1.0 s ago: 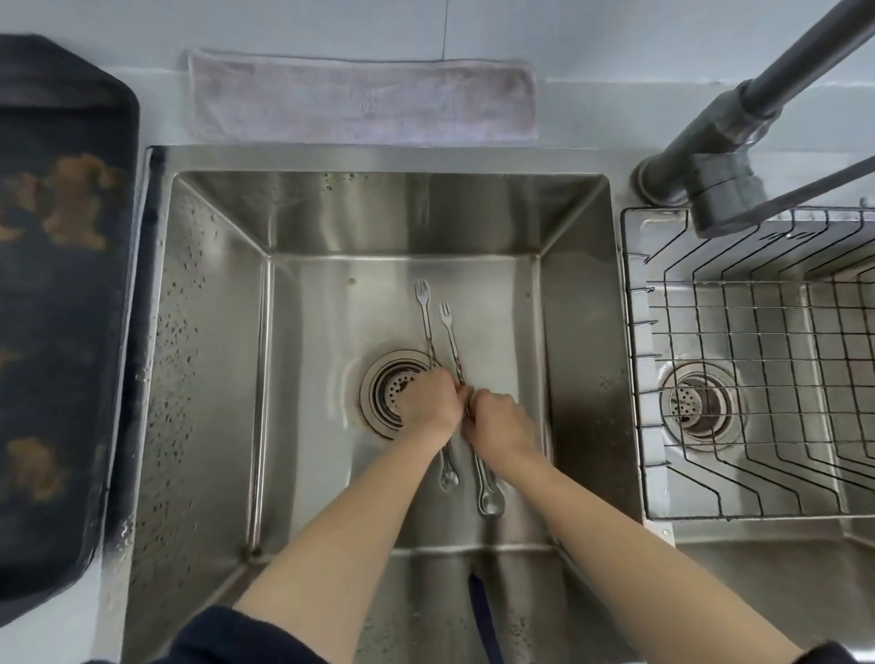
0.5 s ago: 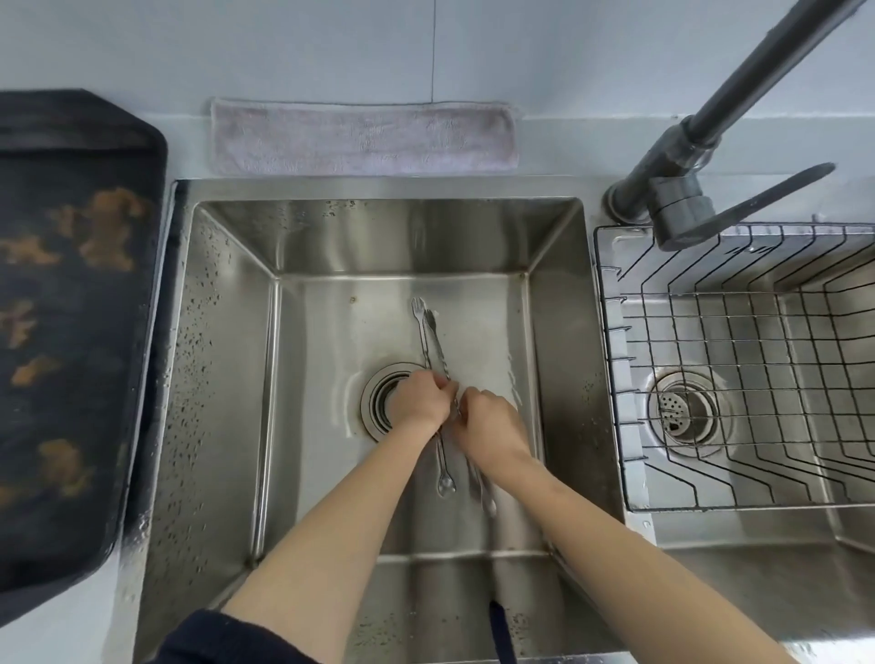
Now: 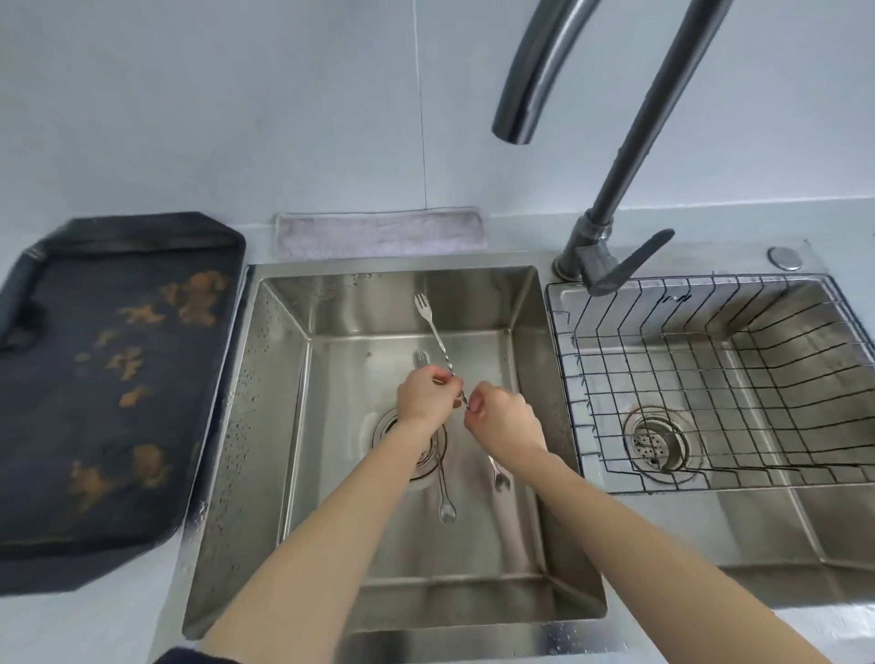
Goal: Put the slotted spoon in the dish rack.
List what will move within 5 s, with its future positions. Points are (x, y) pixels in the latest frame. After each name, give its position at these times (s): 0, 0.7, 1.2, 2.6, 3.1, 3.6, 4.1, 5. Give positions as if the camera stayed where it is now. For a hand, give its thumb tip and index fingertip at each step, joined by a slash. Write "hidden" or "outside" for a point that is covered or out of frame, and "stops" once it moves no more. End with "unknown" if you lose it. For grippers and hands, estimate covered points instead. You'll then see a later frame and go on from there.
long twisted metal spoon with fork end: (463, 397) (522, 352) (596, 333) (670, 378) stops
left hand: (458, 377)/(458, 380) (524, 332)/(522, 340) (604, 320)/(614, 339) (656, 379)/(674, 385) (651, 381)/(671, 385) (666, 381)/(673, 387) (655, 355)/(644, 330) (447, 393)/(436, 378)
right hand: (478, 406)/(472, 401) (552, 376)/(543, 367) (640, 356)/(634, 346) (704, 406)/(698, 391) (692, 402)/(688, 390) (690, 404)/(690, 392) (681, 367)/(671, 337) (550, 361)/(566, 325)

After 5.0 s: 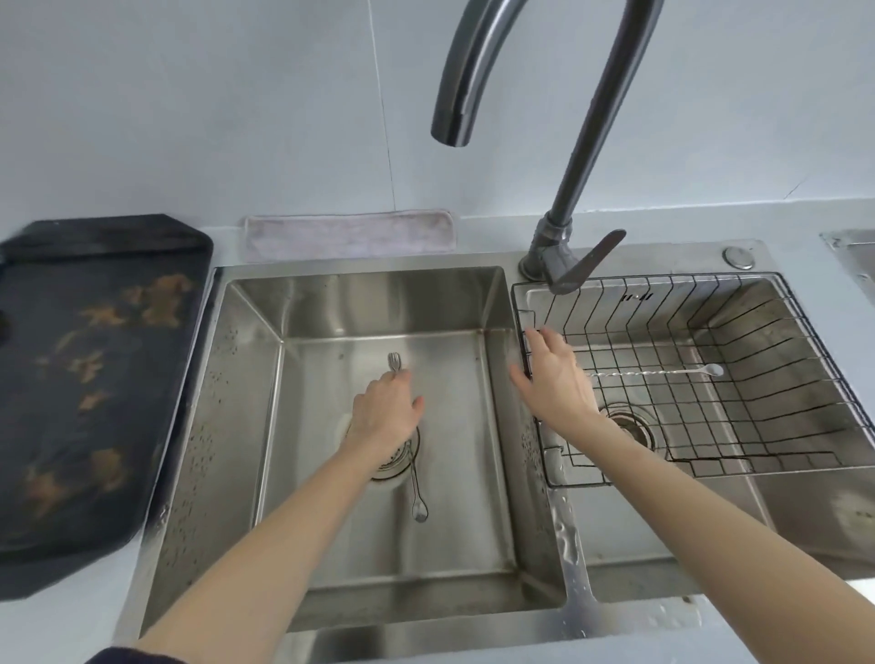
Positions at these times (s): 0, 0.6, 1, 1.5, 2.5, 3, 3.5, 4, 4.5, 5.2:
long twisted metal spoon with fork end: (409, 438) (409, 438) (406, 433) (406, 433) (435, 333) (503, 328) (589, 345) (667, 361) (662, 385) (637, 395)
left hand: (414, 393)/(405, 380) (410, 429)/(395, 432) (409, 435)/(399, 437) (402, 433)/(401, 436) (446, 334)/(438, 336) (514, 325)/(516, 336) (597, 319)/(569, 330) (652, 340)/(640, 331) (637, 396)/(640, 369) (613, 414)/(608, 388)
right hand: (512, 360)/(529, 325) (512, 359)/(525, 315) (514, 363)/(525, 318) (514, 364)/(525, 317) (493, 345)/(498, 331) (551, 360)/(549, 364) (649, 371)/(643, 371) (723, 377)/(716, 378) (718, 384)/(710, 385) (681, 389)/(679, 389)

